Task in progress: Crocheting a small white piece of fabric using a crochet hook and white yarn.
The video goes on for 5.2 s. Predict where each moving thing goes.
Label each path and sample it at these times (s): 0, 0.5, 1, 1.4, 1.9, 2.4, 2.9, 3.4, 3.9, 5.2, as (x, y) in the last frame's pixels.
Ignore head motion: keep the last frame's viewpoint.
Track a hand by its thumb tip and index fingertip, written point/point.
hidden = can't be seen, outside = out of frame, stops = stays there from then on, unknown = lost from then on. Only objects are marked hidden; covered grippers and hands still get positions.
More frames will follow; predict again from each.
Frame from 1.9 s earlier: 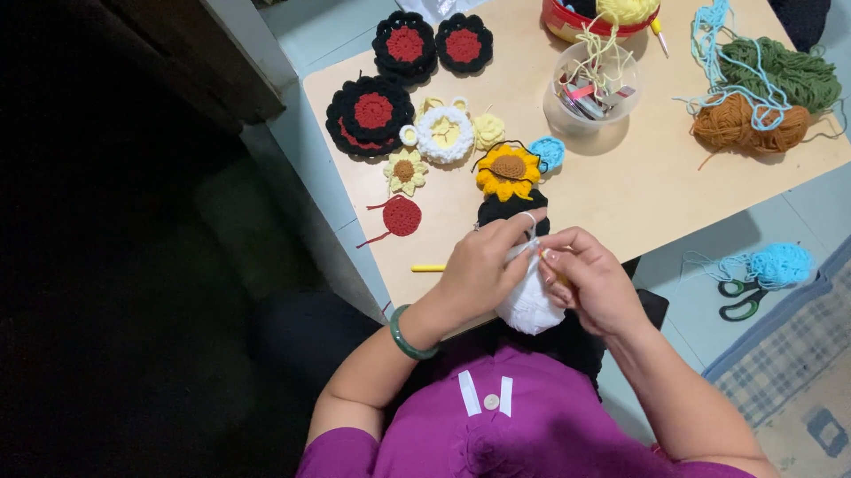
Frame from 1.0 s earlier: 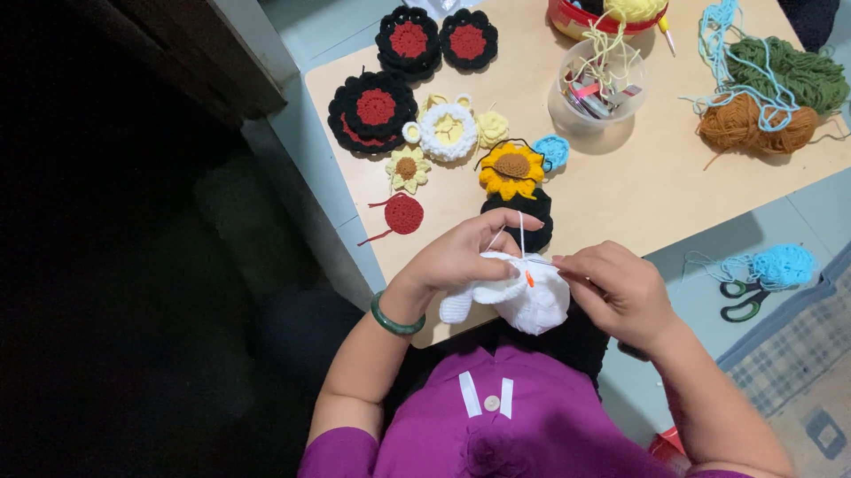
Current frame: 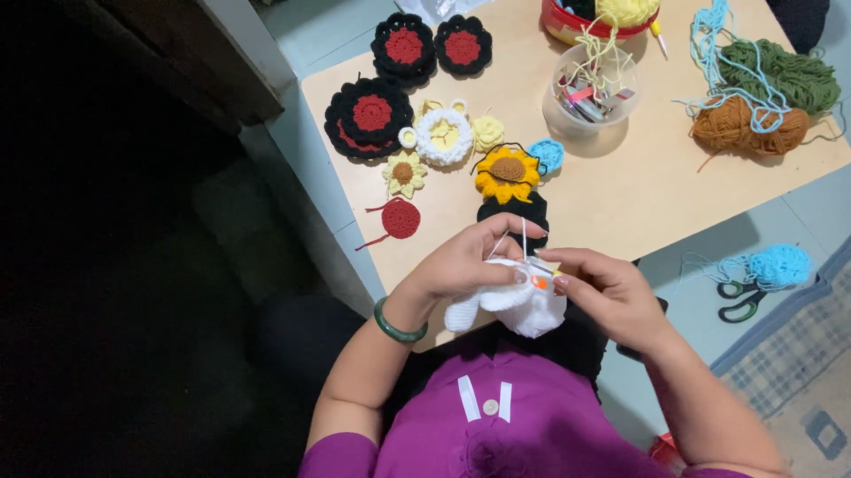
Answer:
yellow-handled crochet hook: (551, 271) (549, 257) (551, 266) hidden hidden hidden hidden (550, 263) (539, 252) (553, 267)
left hand: (520, 281)/(541, 235) (521, 263)/(525, 217) (513, 264)/(527, 230) (512, 265)/(528, 235) (511, 246)/(518, 212) (510, 242)/(504, 190) (505, 242)/(513, 201) (531, 245)/(535, 210) (518, 259)/(526, 209) (518, 266)/(529, 229)
right hand: (558, 277)/(537, 253) (557, 266)/(534, 242) (563, 271)/(534, 253) (576, 280)/(540, 266) (554, 267)/(527, 243) (541, 252)/(528, 228) (560, 261)/(528, 233) (548, 254)/(539, 238) (548, 260)/(542, 252) (559, 271)/(536, 252)

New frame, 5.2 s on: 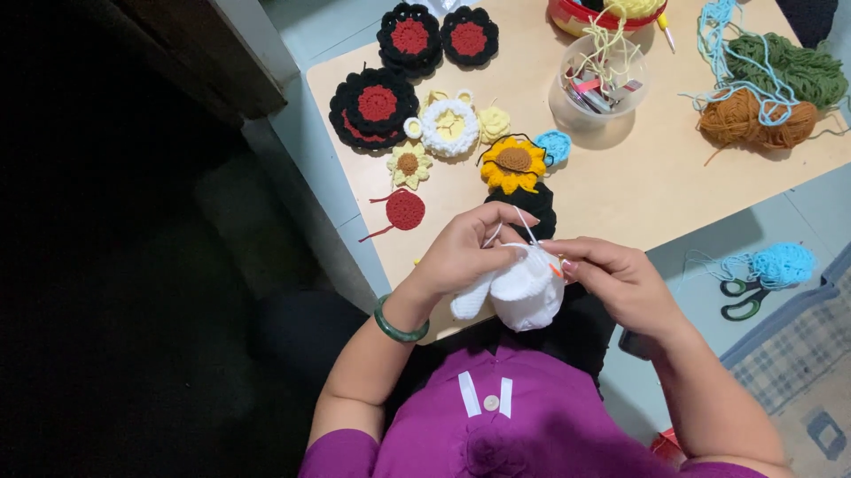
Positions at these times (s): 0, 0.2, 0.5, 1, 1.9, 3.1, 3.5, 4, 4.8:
left hand: (523, 259)/(533, 223) (519, 261)/(533, 231) (517, 259)/(532, 231) (516, 233)/(526, 210) (504, 240)/(515, 200) (515, 254)/(532, 211) (515, 272)/(539, 230) (529, 263)/(540, 220) (517, 255)/(533, 230)
right hand: (564, 264)/(540, 244) (574, 267)/(541, 250) (581, 274)/(546, 259) (547, 250)/(529, 221) (561, 262)/(530, 236) (556, 254)/(550, 248) (569, 262)/(559, 263) (561, 260)/(543, 240) (572, 272)/(541, 252)

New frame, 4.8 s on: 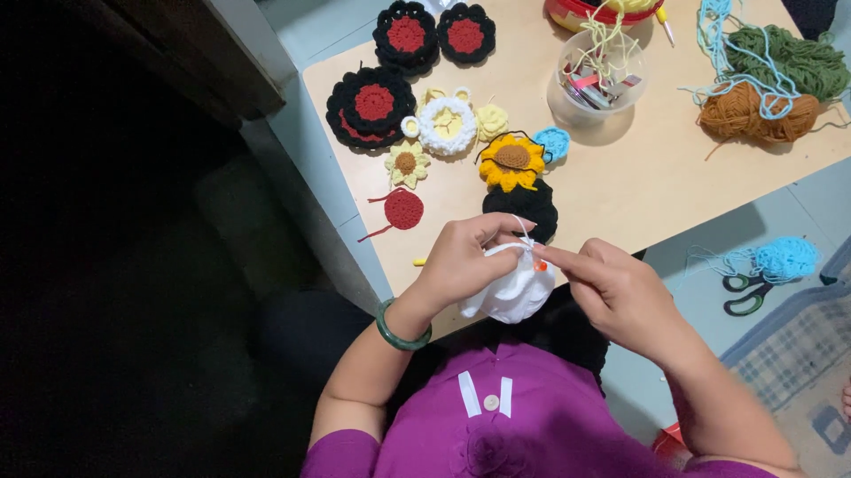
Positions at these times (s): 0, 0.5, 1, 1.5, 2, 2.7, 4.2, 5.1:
yellow-handled crochet hook: hidden hidden (544, 239) hidden hidden (556, 259) stops
left hand: (516, 252)/(532, 227) (520, 240)/(535, 220) (521, 239)/(516, 188) (510, 242)/(517, 199) (506, 245)/(525, 207) (517, 257)/(534, 216) (513, 266)/(535, 213) (534, 275)/(551, 225)
right hand: (571, 269)/(540, 250) (563, 263)/(536, 241) (546, 244)/(542, 219) (567, 260)/(538, 235) (571, 262)/(536, 241) (564, 265)/(531, 240) (566, 258)/(556, 259) (556, 264)/(536, 242)

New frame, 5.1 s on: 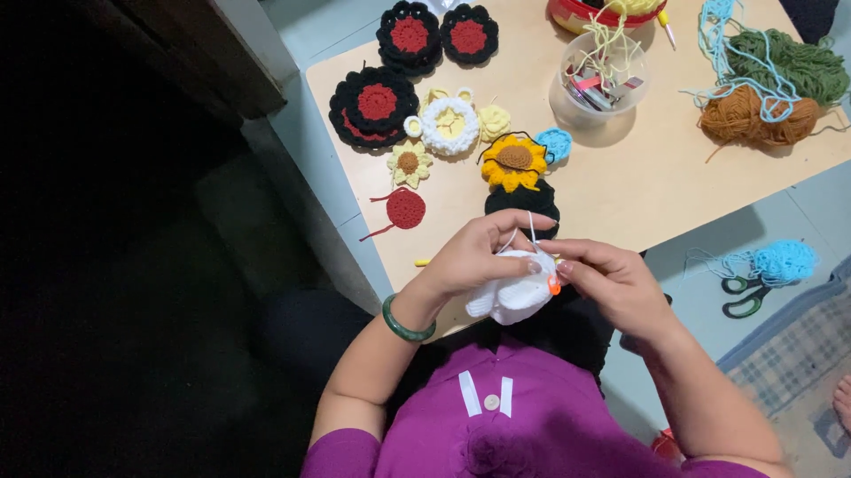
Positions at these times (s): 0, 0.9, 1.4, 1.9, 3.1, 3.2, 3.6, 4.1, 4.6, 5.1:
left hand: (536, 275)/(553, 225) (522, 257)/(539, 227) (523, 240)/(533, 206) (522, 246)/(501, 181) (517, 256)/(527, 191) (524, 251)/(534, 194) (529, 253)/(517, 178) (518, 263)/(524, 191) (515, 271)/(539, 214) (538, 271)/(544, 206)
right hand: (558, 264)/(537, 242) (583, 278)/(548, 261) (565, 261)/(541, 236) (550, 254)/(539, 234) (550, 265)/(530, 245) (554, 260)/(538, 243) (552, 256)/(561, 231) (567, 258)/(555, 255) (574, 268)/(562, 266) (558, 266)/(538, 243)

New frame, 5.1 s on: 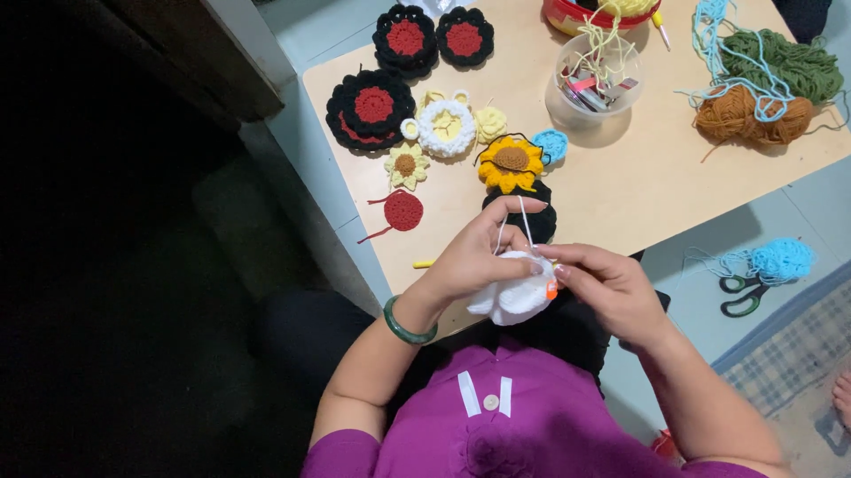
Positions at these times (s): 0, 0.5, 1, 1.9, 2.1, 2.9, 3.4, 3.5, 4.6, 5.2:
left hand: (535, 271)/(540, 206) (517, 260)/(521, 199) (516, 256)/(515, 198) (523, 253)/(478, 168) (517, 257)/(481, 167) (537, 259)/(522, 179) (523, 260)/(514, 180) (520, 261)/(513, 180) (526, 269)/(534, 201) (519, 259)/(531, 203)
right hand: (554, 266)/(535, 244) (575, 274)/(544, 255) (574, 274)/(542, 255) (555, 256)/(542, 237) (565, 263)/(539, 239) (556, 255)/(550, 232) (560, 259)/(558, 255) (560, 262)/(558, 258) (560, 270)/(541, 249) (588, 289)/(545, 265)

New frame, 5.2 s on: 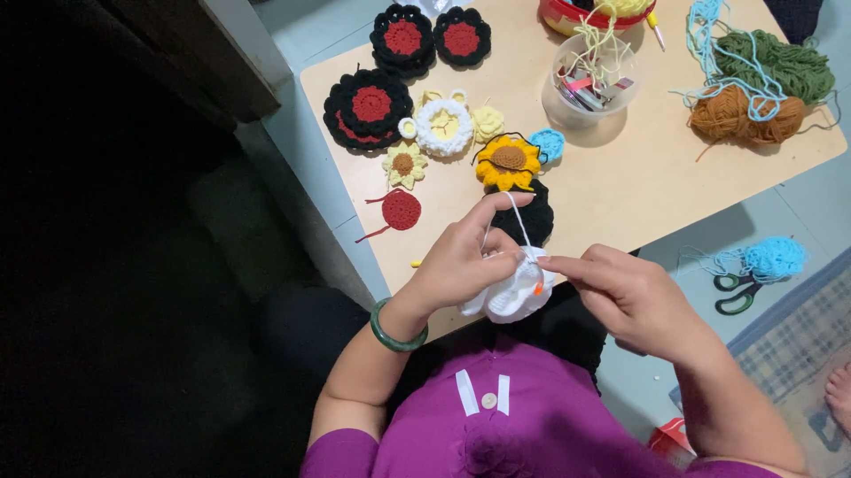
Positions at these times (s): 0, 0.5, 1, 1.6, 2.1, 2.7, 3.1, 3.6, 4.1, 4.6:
yellow-handled crochet hook: hidden hidden (547, 242) (573, 258) (552, 256) (550, 259) (551, 274) (556, 276) (550, 267) (552, 258)
left hand: (518, 257)/(529, 201) (518, 245)/(530, 191) (526, 239)/(479, 167) (511, 249)/(499, 167) (513, 248)/(514, 170) (528, 254)/(540, 176) (522, 253)/(512, 176) (518, 262)/(520, 186) (533, 255)/(526, 182) (527, 263)/(517, 178)
right hand: (586, 287)/(543, 263) (570, 264)/(543, 241) (549, 249)/(543, 221) (569, 262)/(533, 239) (561, 263)/(537, 235) (551, 261)/(535, 243) (547, 254)/(543, 231) (546, 258)/(532, 244) (550, 249)/(544, 231) (552, 264)/(552, 251)

